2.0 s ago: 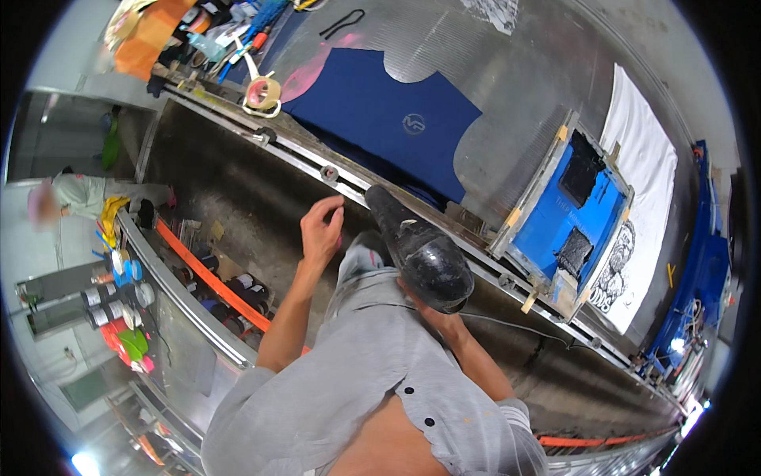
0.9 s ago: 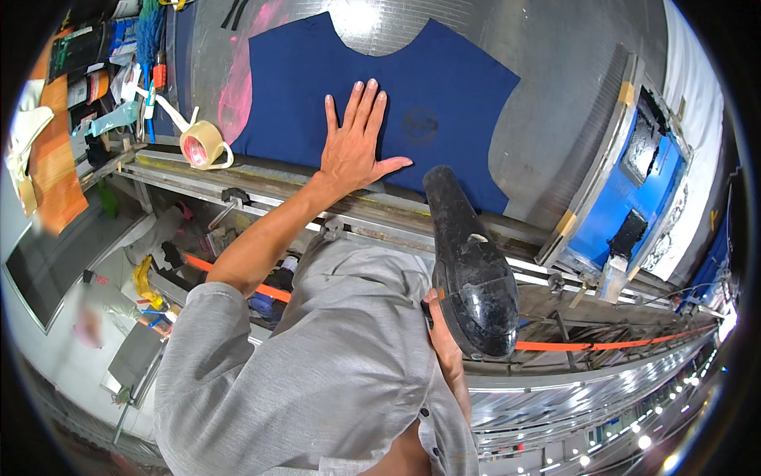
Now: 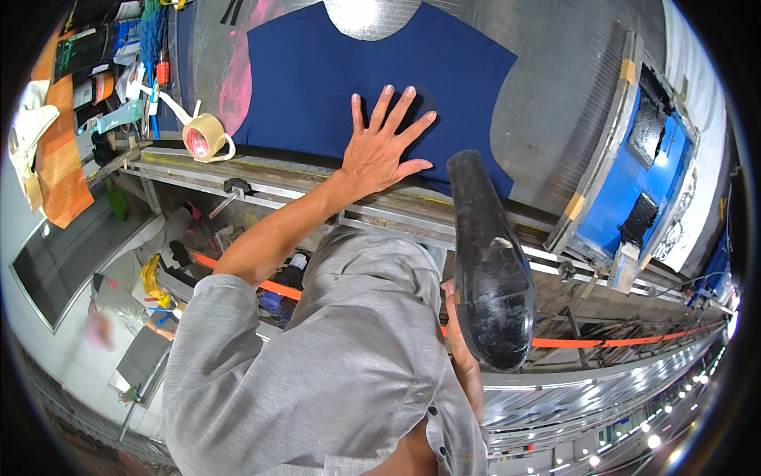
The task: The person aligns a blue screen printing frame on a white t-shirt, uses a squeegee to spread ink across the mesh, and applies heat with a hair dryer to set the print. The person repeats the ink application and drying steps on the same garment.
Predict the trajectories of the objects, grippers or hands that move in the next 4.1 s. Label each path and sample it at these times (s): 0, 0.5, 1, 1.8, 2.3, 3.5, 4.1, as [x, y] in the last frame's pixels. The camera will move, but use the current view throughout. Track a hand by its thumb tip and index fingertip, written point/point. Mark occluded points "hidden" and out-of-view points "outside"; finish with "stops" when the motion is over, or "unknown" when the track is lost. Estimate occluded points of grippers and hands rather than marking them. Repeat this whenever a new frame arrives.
black hair dryer: [491, 274] [483, 270] [479, 258] [489, 240] [487, 212] [486, 210] [458, 222]
left hand: [429, 166]/[433, 118] [423, 167]/[410, 103] unknown
right hand: [451, 290]/[471, 265] [448, 285]/[470, 259] [445, 276]/[469, 249] [444, 251]/[471, 219] [436, 244]/[462, 210] [444, 235]/[463, 206] [426, 252]/[457, 216]

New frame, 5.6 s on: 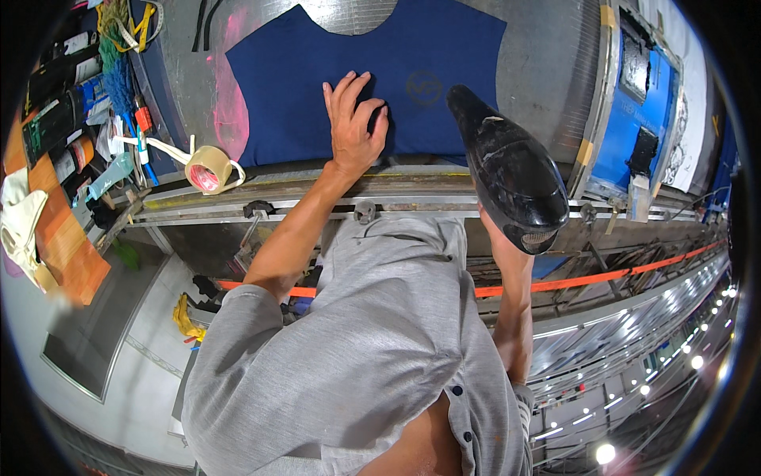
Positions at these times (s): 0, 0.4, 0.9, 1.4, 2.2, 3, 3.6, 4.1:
black hair dryer: [514, 175] [497, 167] [510, 187] [510, 190] [507, 188] [525, 183] [523, 173] [524, 162]
left hand: [383, 110]/[382, 103] [375, 105]/[370, 78] [387, 120]/[380, 96] [375, 108]/[354, 71] [395, 131]/[392, 91] [406, 136]/[411, 89] [412, 140]/[413, 91] [388, 116]/[375, 69]
right hand: [482, 208]/[490, 186] [461, 215]/[483, 180] [480, 222]/[496, 193] [478, 224]/[499, 197] [477, 225]/[490, 201] [497, 216]/[509, 195] [486, 209]/[496, 190] [488, 200]/[503, 176]

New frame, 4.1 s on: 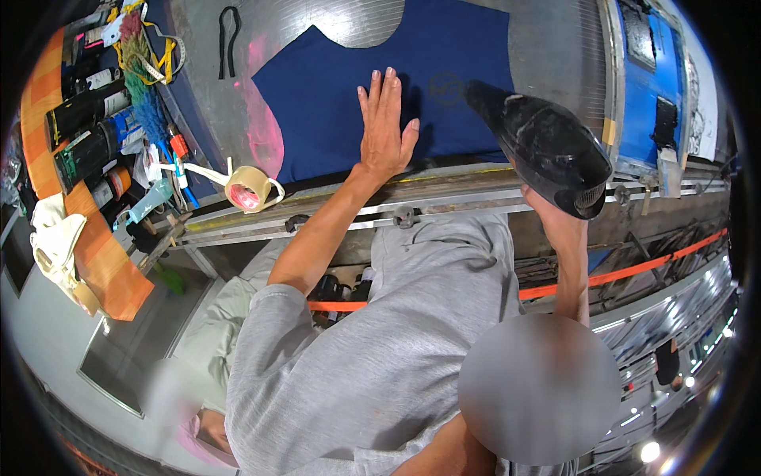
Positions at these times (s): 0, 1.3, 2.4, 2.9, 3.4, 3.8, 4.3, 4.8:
black hair dryer: [549, 148] [702, 144] [706, 154] stops
blue screen printing frame: [647, 87] [647, 87] [626, 82] [430, 44] [398, 64] [398, 68] [390, 73] [390, 73]
wooden squeegee: hidden [662, 168] [614, 96] [335, 110] [309, 132] [322, 133] [455, 101] [445, 134]
left hand: [415, 122]/[395, 77] [639, 197]/[651, 165] [606, 87]/[602, 79] [317, 107]/[323, 94] [295, 130]/[301, 115] [313, 129]/[311, 118] [433, 105]/[438, 99] [423, 140]/[434, 134]
right hand: [522, 192]/[533, 167] [694, 160]/[700, 157] [672, 119]/[671, 113] [524, 51]/[540, 37] [494, 61]/[514, 47] [490, 63]/[515, 43] [477, 105]/[475, 96] [467, 141]/[464, 131]

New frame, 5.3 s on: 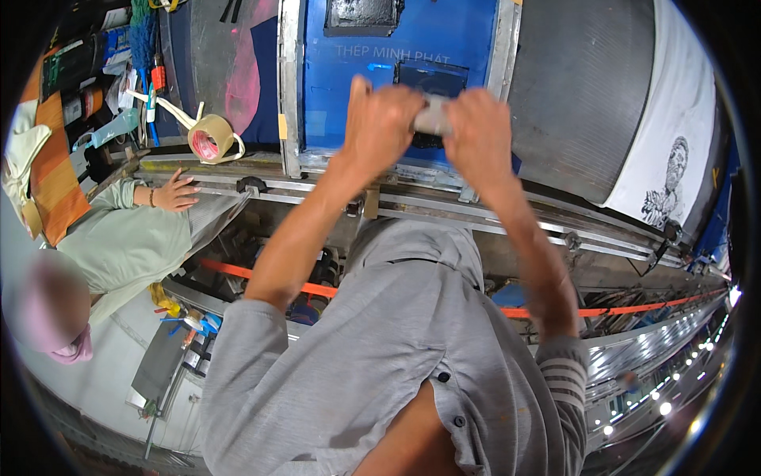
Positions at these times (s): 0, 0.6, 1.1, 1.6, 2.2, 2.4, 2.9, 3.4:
blue screen printing frame: [397, 62] [397, 62] [394, 57] [395, 62] [622, 141] [617, 139] [610, 140] [610, 140]
wooden squeegee: [430, 115] [428, 137] [425, 146] [424, 142] [614, 226] [621, 210] [606, 220] [617, 235]
left hand: [408, 110]/[422, 105] [398, 135]/[418, 128] [400, 147]/[414, 139] [394, 153]/[422, 127] [591, 222]/[614, 217] [605, 205]/[615, 200] [581, 240]/[603, 219] [611, 213]/[624, 199]
right hand: [448, 128]/[448, 112] [440, 148]/[446, 140] [474, 111]/[503, 95] [479, 110]/[506, 93] [642, 193]/[657, 186] [639, 186]/[647, 179] [660, 232]/[667, 233] [656, 234]/[658, 234]

